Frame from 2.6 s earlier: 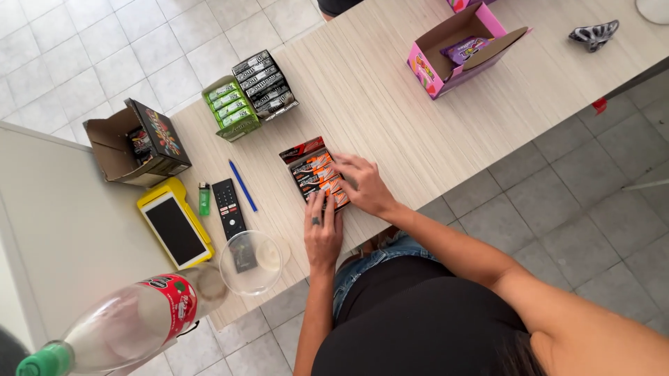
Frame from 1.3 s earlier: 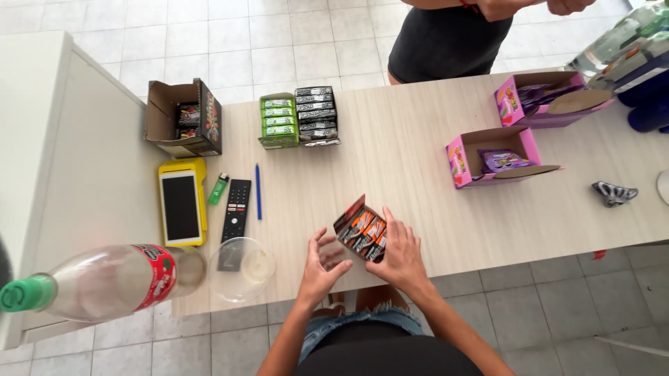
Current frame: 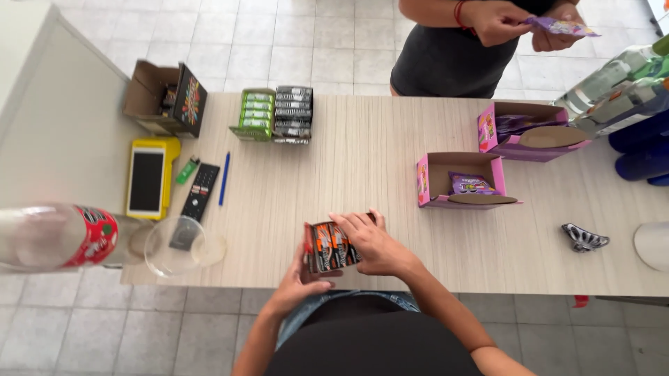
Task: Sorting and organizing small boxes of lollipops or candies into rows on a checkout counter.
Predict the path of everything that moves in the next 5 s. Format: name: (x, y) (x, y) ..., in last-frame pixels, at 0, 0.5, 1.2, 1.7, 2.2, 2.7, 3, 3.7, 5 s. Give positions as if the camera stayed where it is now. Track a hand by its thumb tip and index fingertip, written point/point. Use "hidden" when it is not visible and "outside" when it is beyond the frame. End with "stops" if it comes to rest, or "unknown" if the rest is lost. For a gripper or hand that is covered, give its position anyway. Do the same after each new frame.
display box of orange candy packs: (334, 245) (332, 251) (334, 245) (317, 231) (208, 105) (213, 102) (216, 108) (222, 111) (224, 125)
black cardboard Rocklets box: (167, 99) (167, 99) (167, 99) (167, 99) (167, 99) (167, 99) (167, 99) (167, 99) (307, 189)
left hand: (331, 285)/(312, 231) (332, 280)/(304, 232) (337, 276)/(313, 221) (322, 265)/(288, 219) (235, 132)/(174, 120) (226, 111)/(182, 108) (237, 119)/(186, 118) (238, 116)/(196, 129) (285, 217)/(286, 218)
right hand: (360, 260)/(332, 216) (364, 268)/(320, 227) (367, 263)/(326, 224) (346, 258)/(328, 207) (353, 256)/(353, 232) (350, 252)/(351, 231) (352, 252)/(353, 232) (352, 252)/(353, 231) (359, 255)/(358, 236)

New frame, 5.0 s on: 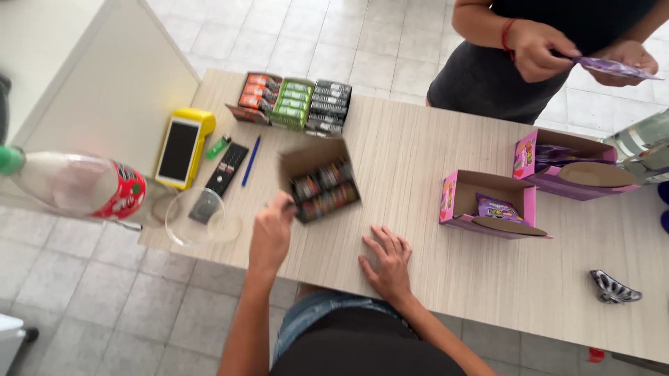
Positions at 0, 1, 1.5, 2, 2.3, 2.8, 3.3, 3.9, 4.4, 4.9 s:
black cardboard Rocklets box: (319, 181) (295, 201) stops
black Rocklets candy packet: hidden hidden hidden (317, 197) (362, 187) (353, 191) (334, 188) (334, 188) (334, 188) hidden
black Rocklets candy packet: hidden hidden hidden hidden hidden hidden (305, 210) (350, 221) (336, 221) (336, 221)
black Rocklets candy packet: hidden hidden hidden hidden hidden hidden hidden hidden (310, 203) (352, 190)
left hand: (292, 205)/(293, 206) (299, 213)/(308, 204) (289, 196)/(295, 197) (306, 216)/(313, 213) (283, 220)/(295, 223) (293, 206)/(299, 202) (292, 200)/(295, 188) (310, 205)/(305, 203) (306, 196)/(300, 192) (294, 200)/(304, 191)
right hand: (360, 257)/(362, 238) (359, 255)/(363, 237) (358, 257)/(360, 239) (335, 205)/(348, 180) (373, 182)/(381, 167) (364, 187)/(372, 173) (323, 205)/(331, 186) (362, 220)/(373, 211) (317, 208)/(331, 183) (362, 190)/(373, 182)

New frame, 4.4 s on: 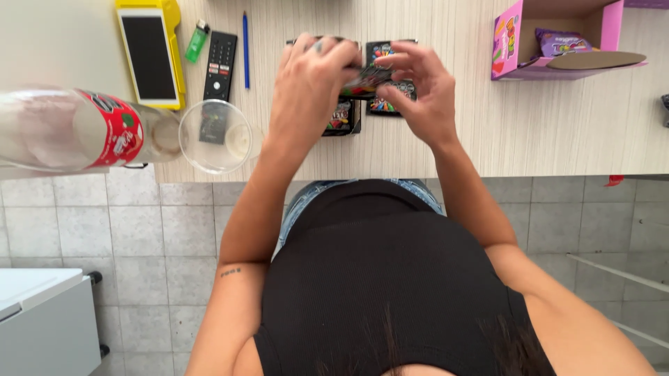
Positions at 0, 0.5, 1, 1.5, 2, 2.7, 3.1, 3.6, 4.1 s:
black Rocklets candy packet: (366, 81) (392, 57) stops
black Rocklets candy packet: hidden hidden hidden (365, 69) (395, 99) stops
black Rocklets candy packet: hidden hidden hidden hidden hidden hidden (358, 68) (398, 51) (392, 59)
left hand: (357, 74)/(352, 69) (319, 88)/(329, 74) (320, 70)/(324, 65) (351, 72)/(345, 66) (318, 85)/(321, 80) (314, 70)/(318, 59) (356, 65)/(349, 57) (327, 121)/(332, 92) (327, 109)/(328, 94)
right hand: (375, 86)/(391, 46) (405, 55)/(418, 40) (413, 51)/(419, 46) (373, 84)/(387, 45) (405, 97)/(420, 81) (401, 95)/(417, 80) (396, 88)/(417, 47) (418, 45)/(431, 31) (413, 42)/(429, 33)

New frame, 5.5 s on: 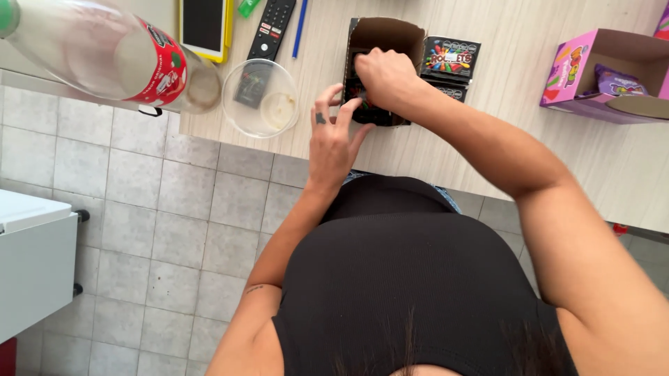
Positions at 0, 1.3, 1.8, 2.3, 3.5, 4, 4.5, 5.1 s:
black Rocklets candy packet: (449, 61) (449, 61) (449, 61) (446, 58) (376, 68) (378, 67) (378, 67) hidden
black Rocklets candy packet: (447, 92) (447, 92) (447, 92) (447, 92) hidden (438, 104) (437, 30) (367, 64)
black Rocklets candy packet: (451, 57) (423, 22) (366, 65) (378, 67) hidden hidden hidden hidden
left hand: (371, 121)/(359, 103) (375, 110)/(384, 113) (384, 103)/(389, 108) (382, 99)/(390, 104) (349, 118)/(355, 108) stops
right hand: (374, 90)/(372, 78) (428, 16)/(449, 24) (385, 50)/(381, 58) (443, 69)/(452, 36) (382, 86)/(381, 80) (435, 117)/(445, 89) (436, 19)/(422, 20) (390, 66)/(386, 75)

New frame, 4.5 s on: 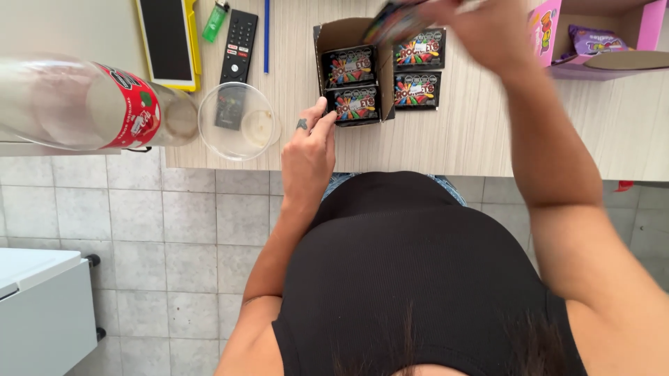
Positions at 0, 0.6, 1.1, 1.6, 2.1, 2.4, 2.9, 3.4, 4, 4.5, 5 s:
black cardboard Rocklets box: (354, 72) (355, 67) (355, 69) (352, 68) (354, 66) (351, 66) (353, 69) (350, 68) (351, 66) outside outside
black Rocklets candy packet: (419, 48) (419, 48) (418, 48) (374, 26) (356, 49) (346, 62) (346, 62) hidden hidden hidden hidden
black Rocklets candy packet: (416, 90) (416, 90) (416, 90) (416, 90) (416, 90) (416, 90) outside (337, 58) (349, 59) hidden hidden
black Rocklets candy packet: (395, 23) (339, 66) (347, 61) (347, 61) hidden hidden hidden hidden hidden hidden hidden
left hand: (330, 127)/(333, 117) (330, 124)/(335, 115) (332, 125)/(338, 117) (331, 125)/(334, 117) (331, 119)/(336, 111) (330, 121)/(333, 113) (324, 126)/(332, 120) (324, 123)/(332, 116) (333, 33)/(332, 24) unknown
right hand: (395, 10)/(382, 14) (363, 62)/(360, 73) (417, 62)/(416, 28) (399, 17)/(404, 8) (360, 74)/(354, 77) (419, 53)/(425, 36) outside (357, 30)/(353, 43) (425, 64)/(425, 63) (475, 135)/(476, 131) (486, 136)/(484, 134)

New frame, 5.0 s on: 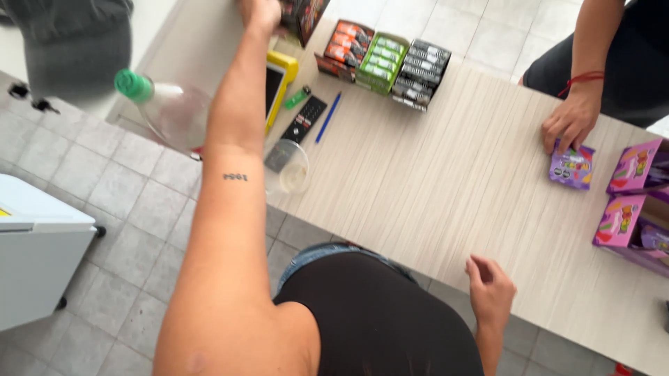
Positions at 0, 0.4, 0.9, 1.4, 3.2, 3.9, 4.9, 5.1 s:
clear jar with black lid: hidden hidden hidden hidden outside (407, 233) (400, 195) (406, 198)
left hand: (269, 1)/outside (277, 25)/(265, 15) (291, 28)/(274, 24) (369, 217)/(347, 222) (164, 207)/(178, 203) (400, 270)/(441, 244) (368, 216)/(432, 176) (372, 210)/(428, 201)
right hand: (470, 261)/(470, 260) (471, 271)/(471, 269) (481, 270)/(483, 266) (465, 276)/(477, 258) outside (380, 261)/(423, 201) (369, 222)/(432, 185) (371, 220)/(431, 179)

